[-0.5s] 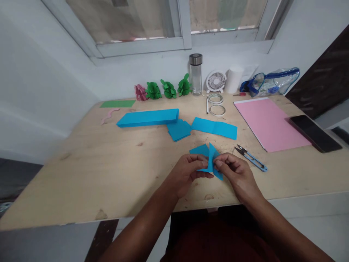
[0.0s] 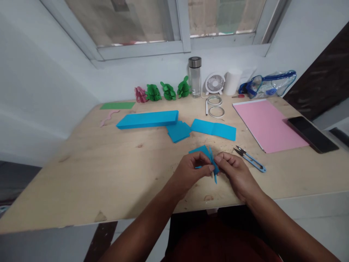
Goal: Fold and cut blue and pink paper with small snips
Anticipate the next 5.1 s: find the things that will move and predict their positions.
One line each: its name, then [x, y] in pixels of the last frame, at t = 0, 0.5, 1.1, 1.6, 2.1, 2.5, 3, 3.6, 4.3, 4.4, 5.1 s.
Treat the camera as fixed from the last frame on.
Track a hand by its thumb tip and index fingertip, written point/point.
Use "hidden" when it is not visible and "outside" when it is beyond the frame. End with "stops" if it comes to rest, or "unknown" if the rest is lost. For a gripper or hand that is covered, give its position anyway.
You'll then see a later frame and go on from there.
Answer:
left hand: [217, 168]/[211, 168] [220, 171]/[212, 172] [220, 174]/[213, 174] [220, 174]/[212, 174] [220, 174]/[213, 174] [220, 174]/[213, 173] [222, 178]/[214, 165] [217, 173]/[219, 165] [210, 165]/[216, 155] [208, 162]/[212, 153] [196, 155]/[197, 149]
right hand: [213, 157]/[218, 170] [213, 157]/[221, 170] [214, 158]/[222, 173] [213, 160]/[221, 172] [214, 159]/[220, 171] [214, 159]/[222, 171] [216, 158]/[220, 169] [219, 156]/[222, 163] [217, 156]/[218, 162] [216, 157]/[217, 163] [246, 245]/[225, 240]

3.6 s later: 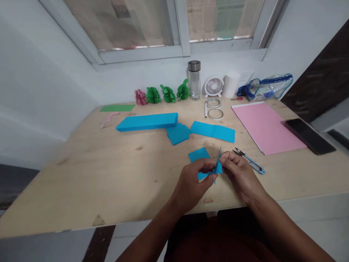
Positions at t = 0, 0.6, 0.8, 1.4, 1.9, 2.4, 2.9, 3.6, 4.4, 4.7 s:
blue creased paper strip: [218, 167] [212, 163] [211, 164] [207, 162] [203, 149] [209, 157] [212, 163] [213, 125] [214, 128] [214, 128]
blue creased paper strip: [199, 156] [199, 156] [199, 156] [199, 156] [199, 156] [199, 156] [199, 156] [199, 156] [199, 156] [207, 163]
left hand: [216, 175]/[218, 167] [209, 167]/[215, 157] [208, 164]/[212, 155] [196, 157]/[196, 151] [212, 180]/[219, 174] [207, 176]/[210, 162] [216, 179]/[207, 151] [196, 128]/[194, 113] [202, 140]/[203, 138] [201, 158]/[197, 152]
right hand: [218, 158]/[222, 165] [216, 159]/[218, 164] [215, 159]/[216, 165] [245, 246]/[224, 242] [215, 160]/[216, 169] [213, 160]/[222, 171] [213, 158]/[217, 168] [228, 122]/[235, 131] [219, 150]/[218, 150] [213, 164]/[212, 160]

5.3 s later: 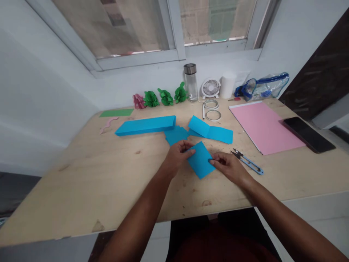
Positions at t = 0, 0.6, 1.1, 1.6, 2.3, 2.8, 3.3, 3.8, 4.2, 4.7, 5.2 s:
blue creased paper strip: [201, 160] [212, 168] [208, 164] [207, 146] [211, 125] [211, 123] [210, 125] stops
blue paper strips: [210, 136] [210, 136] [210, 136] [210, 136] [210, 136] [210, 136] [210, 136] [210, 136] [215, 128] stops
left hand: [197, 150]/[195, 147] [206, 157]/[205, 151] [201, 156]/[205, 151] [193, 141]/[195, 145] [193, 130]/[192, 119] [195, 128]/[198, 123] [190, 128]/[193, 126] [202, 139]/[207, 136] [212, 141]/[210, 134] [213, 141]/[211, 132] [212, 135]/[209, 136]
right hand: [210, 162]/[213, 165] [213, 153]/[217, 160] [218, 150]/[221, 159] [224, 144]/[225, 149] [218, 120]/[223, 121] [219, 119]/[222, 119] [219, 121]/[222, 121] [221, 125]/[224, 124] [233, 124]/[233, 120] [233, 122]/[234, 118] [237, 122]/[236, 119]

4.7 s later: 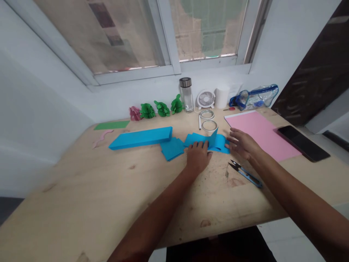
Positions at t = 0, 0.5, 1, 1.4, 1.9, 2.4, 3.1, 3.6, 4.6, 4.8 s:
blue paper strips: [210, 143] [210, 143] [209, 143] [201, 137] [207, 162] [208, 184] [205, 180] [205, 184] [203, 179] [204, 180]
left hand: [211, 153]/[208, 143] [209, 147]/[206, 147] [214, 151]/[207, 147] [206, 144]/[204, 146] [201, 170]/[202, 172] [202, 201]/[204, 193] [202, 196]/[201, 186] [204, 201]/[206, 197] [200, 169]/[200, 160] [201, 171]/[200, 166]
right hand: [229, 133]/[229, 129] [233, 133]/[232, 130] [226, 127]/[223, 127] [229, 134]/[229, 129] [216, 170]/[213, 171] [220, 200]/[216, 198] [219, 191]/[215, 179] [222, 194]/[219, 196] [216, 185]/[213, 164] [216, 184]/[213, 165]

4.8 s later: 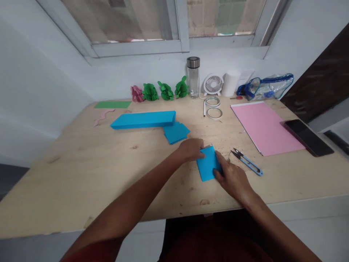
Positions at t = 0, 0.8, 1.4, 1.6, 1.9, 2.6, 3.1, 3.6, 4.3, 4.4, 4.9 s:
blue paper strips: [208, 163] [202, 163] [192, 172] [192, 171] [194, 170] [194, 169] [193, 169] [194, 169] [192, 170] [191, 170] [191, 165]
left hand: [203, 156]/[202, 151] [190, 164]/[189, 163] [184, 176]/[188, 172] [184, 176]/[187, 171] [183, 177]/[188, 172] [184, 175]/[186, 174] [182, 176]/[186, 175] [182, 176]/[187, 177] [174, 173]/[176, 177] [173, 172]/[176, 177] [172, 169]/[175, 174]
right hand: [217, 169]/[215, 151] [214, 160]/[210, 161] [207, 169]/[198, 167] [207, 170]/[198, 165] [210, 172]/[199, 164] [209, 172]/[199, 165] [207, 172]/[198, 165] [209, 173]/[196, 165] [207, 173]/[197, 162] [206, 173]/[195, 162] [212, 173]/[204, 156]

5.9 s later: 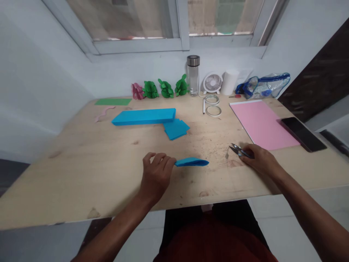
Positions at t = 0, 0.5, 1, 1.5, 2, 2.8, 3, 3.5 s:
blue paper strips: [191, 162] [191, 166] [192, 170] [191, 175] [191, 181] [193, 178] stops
small blue-handled snips: [243, 153] [231, 186] [225, 196] [223, 194] [221, 200] [220, 199] [220, 200] [219, 196]
left hand: [171, 162]/[175, 165] [171, 166]/[176, 168] [172, 171]/[176, 172] [171, 176]/[177, 178] [174, 187]/[177, 187] [195, 191]/[197, 176] [193, 192]/[197, 177] [196, 195]/[197, 176]
right hand: [242, 157]/[244, 155] [227, 181]/[232, 191] [218, 188]/[224, 197] [215, 187]/[221, 197] [213, 193]/[220, 203] [213, 193]/[219, 201] [213, 193]/[218, 201] [213, 190]/[216, 197]

